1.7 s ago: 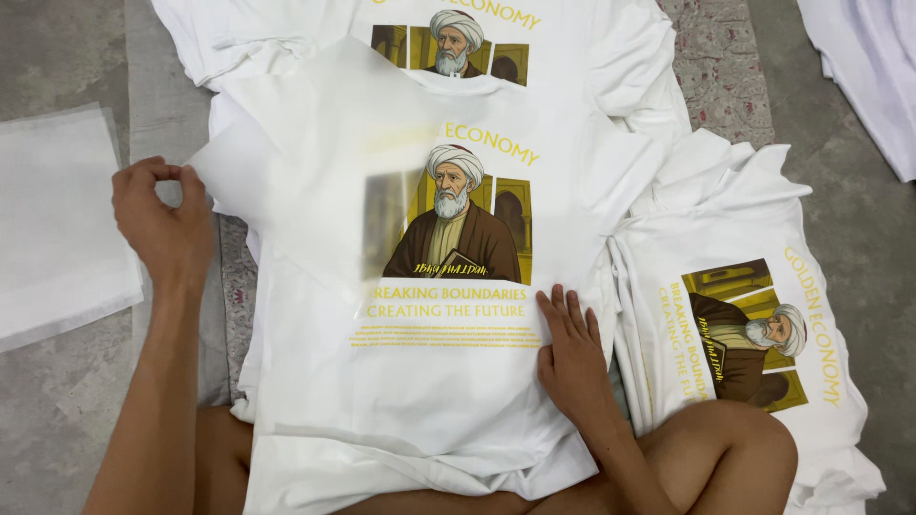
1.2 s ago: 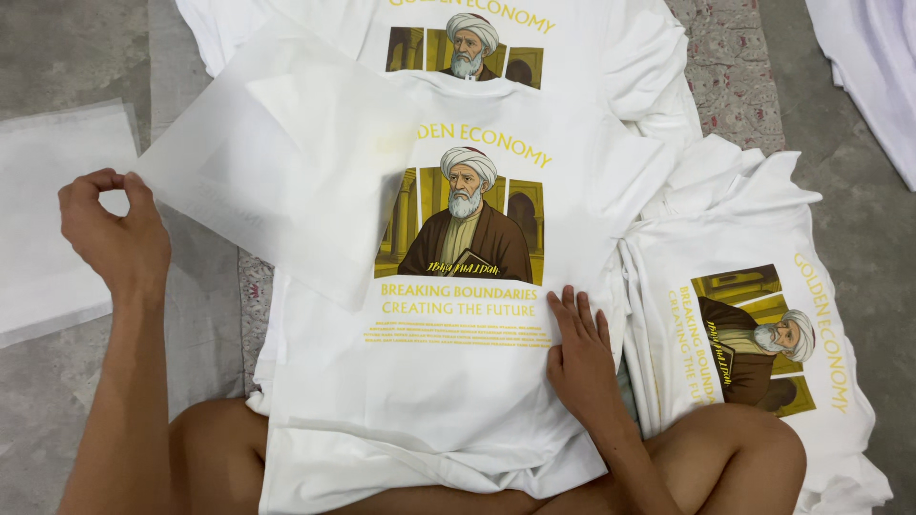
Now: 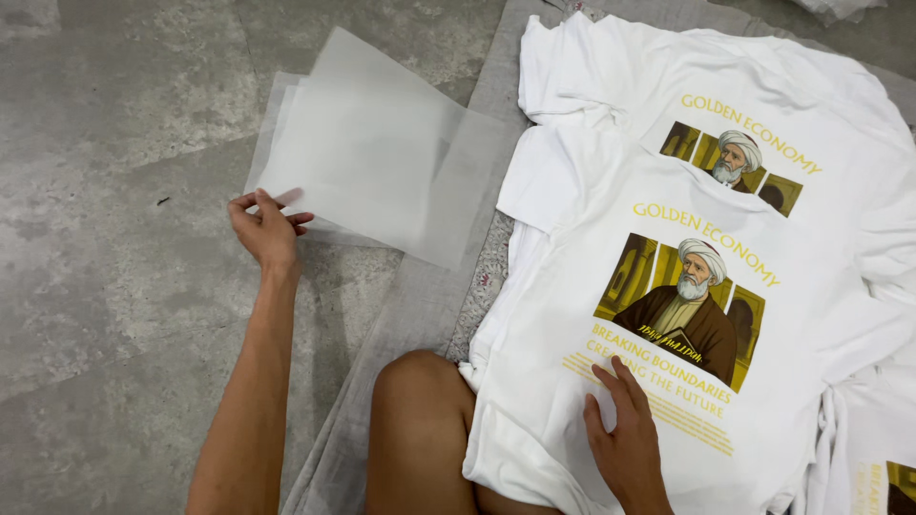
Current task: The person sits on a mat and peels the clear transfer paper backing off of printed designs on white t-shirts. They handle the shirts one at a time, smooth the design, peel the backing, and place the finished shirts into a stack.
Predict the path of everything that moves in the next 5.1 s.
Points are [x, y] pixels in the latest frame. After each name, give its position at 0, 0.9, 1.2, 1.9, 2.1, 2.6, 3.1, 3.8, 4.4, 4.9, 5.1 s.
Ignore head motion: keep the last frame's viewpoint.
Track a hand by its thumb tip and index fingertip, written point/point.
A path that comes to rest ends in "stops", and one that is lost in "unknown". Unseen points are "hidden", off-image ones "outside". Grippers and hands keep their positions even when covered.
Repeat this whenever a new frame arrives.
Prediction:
white printed t-shirt: [658, 340] [657, 366] [657, 367] [710, 469] [787, 444] outside outside stops
white printed t-shirt: [733, 160] [733, 160] [733, 160] [733, 160] [733, 160] [733, 160] [733, 160] [733, 160] [733, 160] [693, 268] [688, 322]
translucent transfer sheet: [384, 150] [355, 181] stops
left hand: [257, 194]/[263, 201] [541, 327]/[522, 303] [545, 325]/[533, 308] [567, 341]/[535, 309] [661, 294]/[651, 276] outside [861, 372]/[875, 379] [714, 424]/[755, 398] [555, 307]/[536, 272] [544, 307]/[531, 313] [526, 383]/[502, 396]
right hand: [592, 402]/[595, 370] [778, 460]/[799, 465] [782, 445]/[791, 456] outside outside outside outside outside [761, 420]/[795, 425] [839, 474]/[834, 470] outside

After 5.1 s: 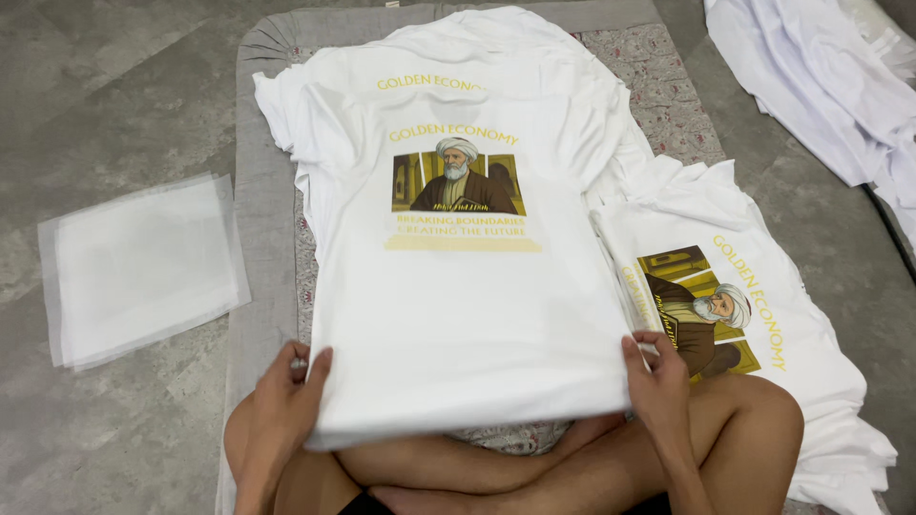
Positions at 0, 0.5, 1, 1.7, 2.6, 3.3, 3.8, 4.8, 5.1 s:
white printed t-shirt: [461, 243] [471, 289] stops
translucent transfer sheet: [458, 183] [458, 183] [458, 183] [523, 161] [520, 165] [495, 185] [472, 194] [427, 195] [413, 196]
left hand: [326, 353]/[315, 374] [451, 365]/[432, 352] [557, 302]/[540, 285] [551, 288]/[543, 295] [521, 263]/[516, 267] [451, 223]/[445, 224] [402, 204]/[400, 209] [344, 213]/[341, 223] [326, 213]/[322, 226]
right hand: [627, 341]/[630, 343] [584, 354]/[590, 327] [564, 320]/[564, 304] [565, 316]/[559, 291] [566, 319]/[549, 280] stops

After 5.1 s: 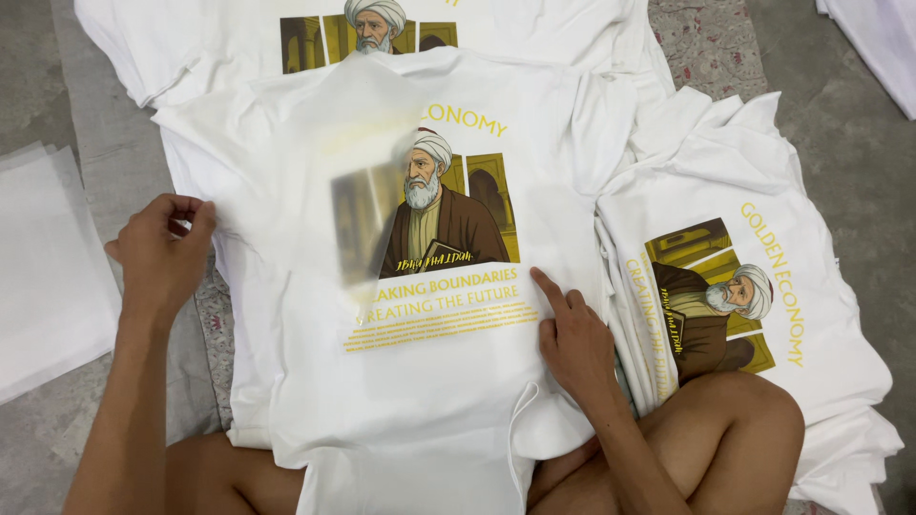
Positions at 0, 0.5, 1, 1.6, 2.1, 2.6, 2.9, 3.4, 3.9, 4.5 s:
translucent transfer sheet: [332, 179] [326, 178] [325, 154] [376, 117] [419, 112] [469, 107] [429, 88] [461, 81] [520, 72] [651, 100]
left hand: [210, 206]/[210, 223] [200, 202]/[200, 217] [203, 132]/[200, 149] outside/[289, 24] unknown
right hand: [554, 322]/[538, 269] [555, 322]/[539, 270] [555, 323]/[539, 269] [553, 321]/[535, 268] [549, 313]/[535, 265] [468, 127]/[520, 73] [480, 69]/[490, 70] [499, 61]/[512, 67] [570, 79]/[582, 86] [713, 133]/[715, 138]

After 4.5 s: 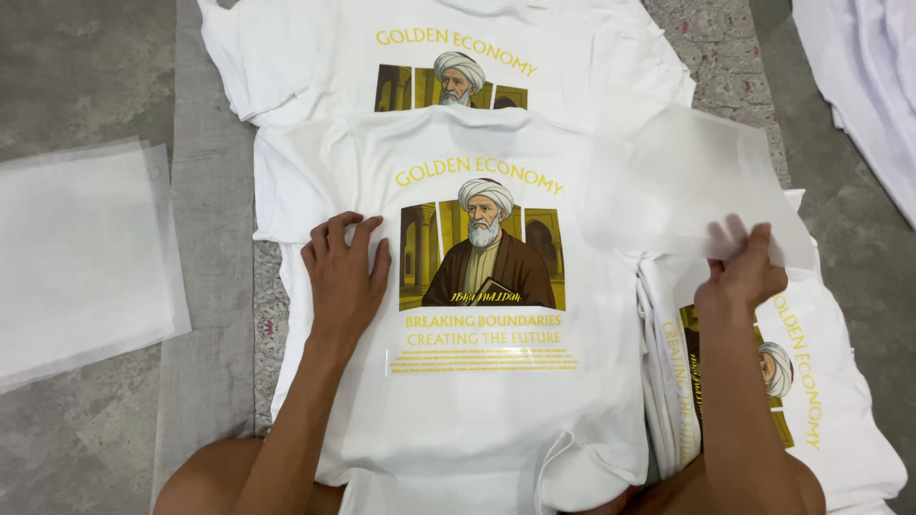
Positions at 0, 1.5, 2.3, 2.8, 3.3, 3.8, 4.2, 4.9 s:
translucent transfer sheet: [694, 186] [398, 311] [102, 259] [56, 258] stops
narrow clear film strip: [482, 360] [482, 360] [482, 360] [482, 360] [482, 360] [482, 360] [482, 370] [460, 351]
left hand: [386, 243]/[383, 219] [362, 402]/[364, 357] outside [61, 337]/[35, 320] [556, 409]/[547, 362] [584, 383]/[562, 364] [576, 365]/[570, 370] [423, 340]/[418, 348]
right hand: [754, 224]/[753, 228] [488, 487]/[473, 475] [151, 335]/[167, 327] [414, 393]/[408, 385] [548, 435]/[561, 394] [561, 429]/[590, 388] [561, 424]/[583, 383] [560, 420]/[583, 381]

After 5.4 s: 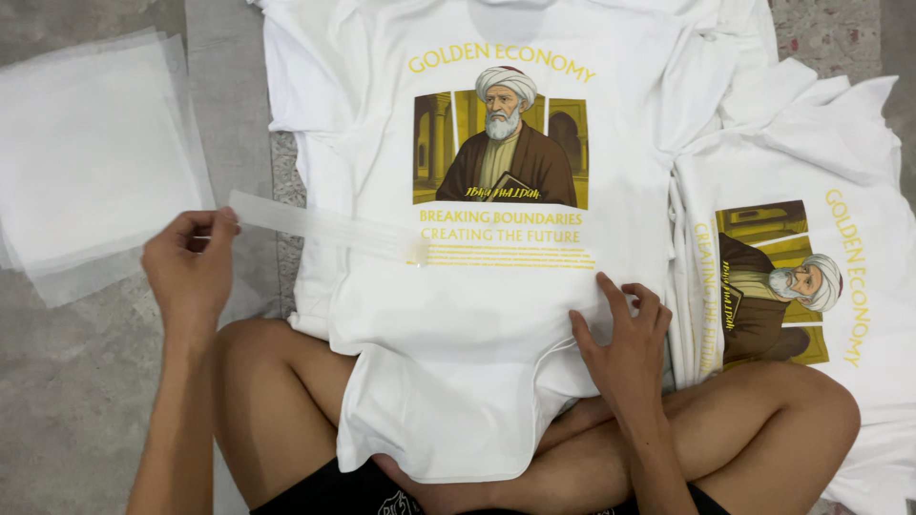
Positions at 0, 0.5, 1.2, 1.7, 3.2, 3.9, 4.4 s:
white printed t-shirt: [498, 229] [498, 229] [498, 229] [498, 229] [801, 425] outside [813, 307]
narrow clear film strip: [329, 229] [240, 242] [105, 173] [86, 176] hidden hidden hidden
left hand: [226, 211]/[235, 223] [133, 247]/[144, 253] [26, 228]/[34, 232] [285, 253]/[287, 238] [317, 151]/[291, 90] outside [729, 133]/[725, 122]
right hand: [576, 314]/[602, 277] [551, 288]/[581, 236] [581, 295]/[607, 266] [637, 265]/[667, 251] outside outside [686, 439]/[702, 444]

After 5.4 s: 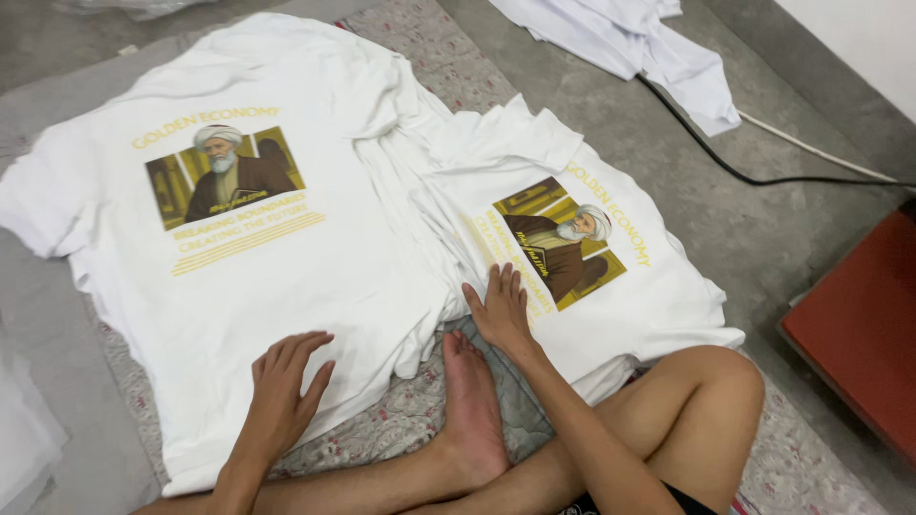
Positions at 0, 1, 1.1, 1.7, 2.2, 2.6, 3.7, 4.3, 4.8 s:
white printed t-shirt: [240, 222] [240, 222] [240, 222] [254, 247] [261, 255] [317, 338] stops
narrow clear film strip: hidden [256, 247] [256, 247] [256, 247] [256, 247] [256, 247] [333, 365] [344, 355] [156, 439]
left hand: [332, 364]/[333, 339] [182, 399]/[148, 408] [181, 397]/[150, 406] [143, 366]/[152, 381] [123, 403]/[129, 413] outside [402, 315]/[394, 316] [313, 329]/[315, 332] outside
right hand: [466, 286]/[498, 268] [384, 294]/[409, 281] [389, 287]/[406, 276] [410, 269]/[414, 276] [432, 251]/[431, 257] [498, 361]/[513, 354] [421, 316]/[411, 310] [417, 323]/[409, 314] [394, 342]/[383, 310]

